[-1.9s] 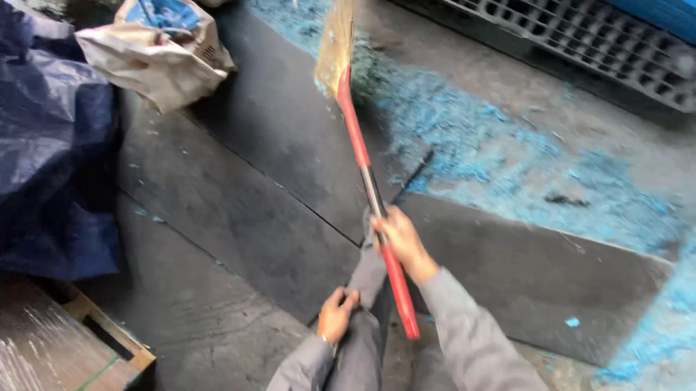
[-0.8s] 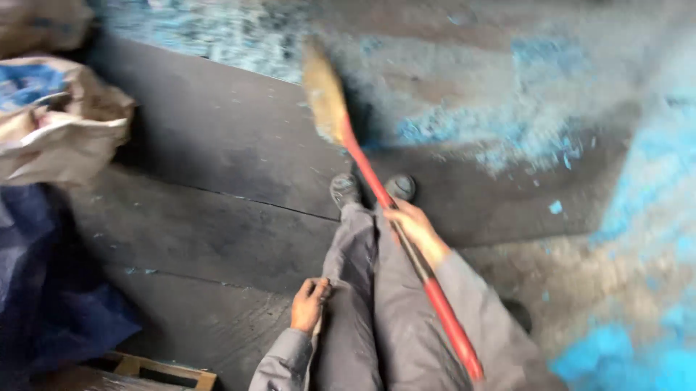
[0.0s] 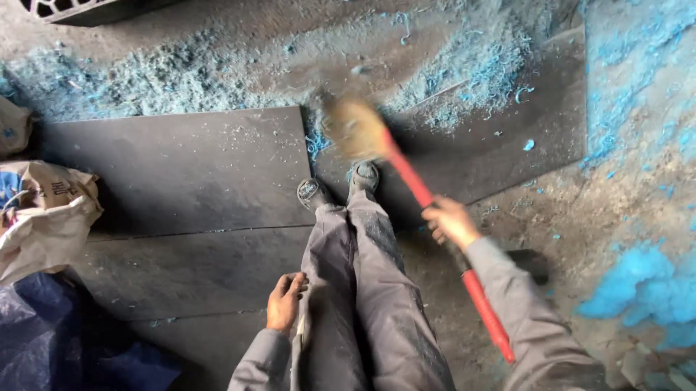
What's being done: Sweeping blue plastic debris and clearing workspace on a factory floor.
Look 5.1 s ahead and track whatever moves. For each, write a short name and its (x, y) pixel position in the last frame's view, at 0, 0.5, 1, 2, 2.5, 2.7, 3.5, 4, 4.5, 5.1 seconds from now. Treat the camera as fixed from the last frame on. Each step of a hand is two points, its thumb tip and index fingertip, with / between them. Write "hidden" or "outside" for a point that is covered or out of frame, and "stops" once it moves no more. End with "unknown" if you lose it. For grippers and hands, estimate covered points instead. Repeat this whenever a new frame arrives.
red-handled straw broom: (419, 193) (454, 208) (355, 203) outside (86, 149) (149, 157) (143, 141) (85, 168) (101, 166) (292, 145)
left hand: (299, 278)/(303, 280) (293, 282)/(297, 283) (222, 285)/(226, 286) (64, 301)/(78, 300) (22, 289)/(42, 288) (38, 295)/(54, 294) (51, 275)/(67, 277) (68, 260)/(81, 263) (115, 263)/(125, 270) (111, 262)/(123, 268)
right hand: (430, 215)/(432, 201) (456, 251)/(459, 231) (343, 230)/(350, 213) outside (89, 169)/(100, 173) (146, 173)/(151, 174) (130, 155)/(150, 140) (93, 185)/(103, 162) (106, 186)/(101, 151) (286, 176)/(298, 143)

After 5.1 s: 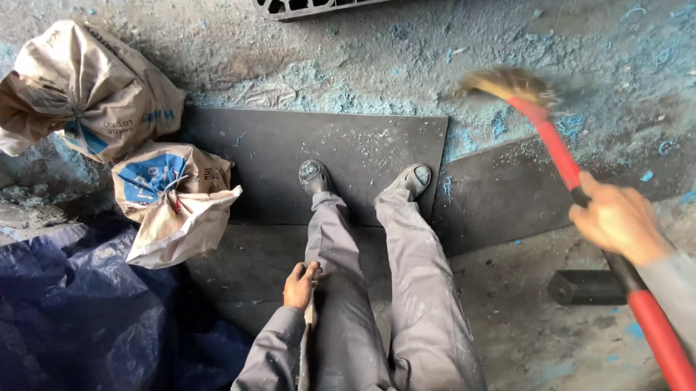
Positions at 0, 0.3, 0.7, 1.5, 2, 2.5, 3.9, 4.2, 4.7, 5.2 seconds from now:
red-handled straw broom: (576, 185) (415, 176) (534, 143) (377, 197) (376, 202) (503, 186) (631, 266) (579, 266) outside (689, 123)
left hand: (314, 264)/(317, 269) (325, 262)/(326, 266) (313, 262)/(318, 266) (323, 255)/(327, 257) (307, 252)/(309, 257) (288, 238)/(289, 242) (427, 227)/(415, 232) (445, 223)/(434, 226) (441, 180)/(430, 184) (501, 117)/(484, 125)
right hand: (571, 213)/(578, 182) (411, 193)/(403, 163) (541, 170)/(539, 158) (373, 211)/(371, 218) (364, 204)/(364, 206) (499, 201)/(497, 197) (629, 275)/(626, 259) (581, 277)/(578, 269) outside (687, 142)/(678, 136)

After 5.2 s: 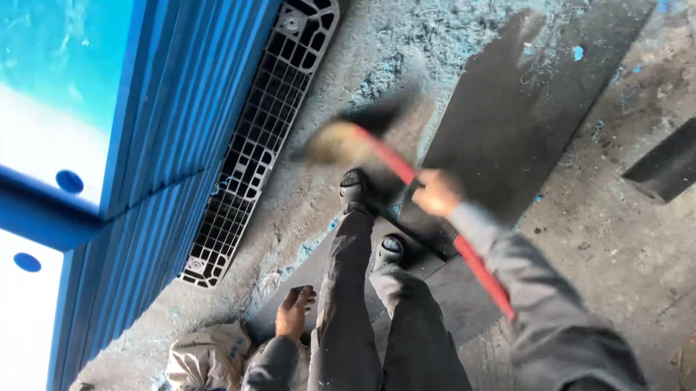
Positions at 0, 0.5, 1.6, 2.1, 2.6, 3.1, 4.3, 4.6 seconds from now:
red-handled straw broom: (411, 179) (555, 102) outside (652, 104) outside outside outside outside
left hand: (306, 291)/(311, 291) (296, 278)/(301, 282) (354, 205)/(355, 212) unknown
right hand: (420, 197)/(418, 188) (540, 126)/(546, 103) outside (648, 119)/(646, 117) outside outside outside outside

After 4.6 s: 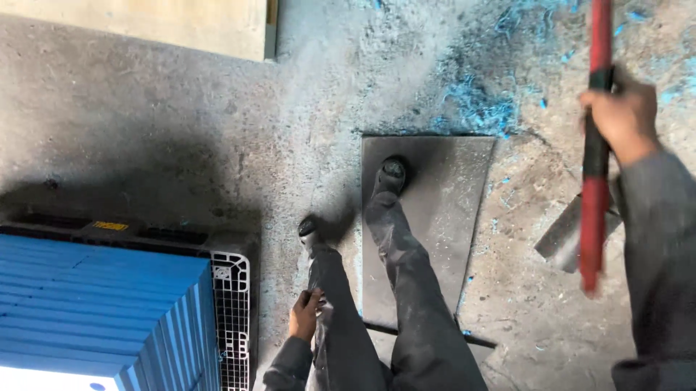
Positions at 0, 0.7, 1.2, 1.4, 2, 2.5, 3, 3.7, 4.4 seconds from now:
red-handled straw broom: (599, 87) (605, 152) (542, 195) (513, 221) (626, 218) (631, 157) (465, 35) outside outside
left hand: (316, 290)/(321, 291) (328, 273)/(331, 275) (358, 263)/(359, 265) (361, 257)/(362, 260) (359, 243)/(359, 246) (363, 212)/(358, 214) (353, 177)/(353, 184) (339, 158)/(343, 167) (334, 147)/(338, 157)
right hand: (582, 95)/(590, 80) (597, 170)/(611, 142) (543, 223)/(554, 192) (523, 241)/(521, 217) (629, 248)/(638, 216) (627, 191)/(646, 167) (474, 57)/(473, 45) (574, 43)/(566, 37) (539, 22)/outside

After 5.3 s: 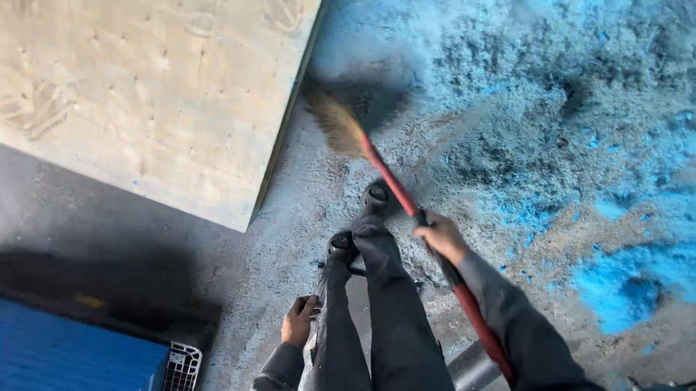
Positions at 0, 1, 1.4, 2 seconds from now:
red-handled straw broom: (411, 210) (444, 92) (437, 59) outside
left hand: (312, 299)/(317, 300) (276, 242)/(281, 246) (264, 206)/(270, 214) (248, 153)/(255, 166)
right hand: (414, 233)/(414, 216) (443, 120)/(448, 108) (434, 117)/(451, 88) outside

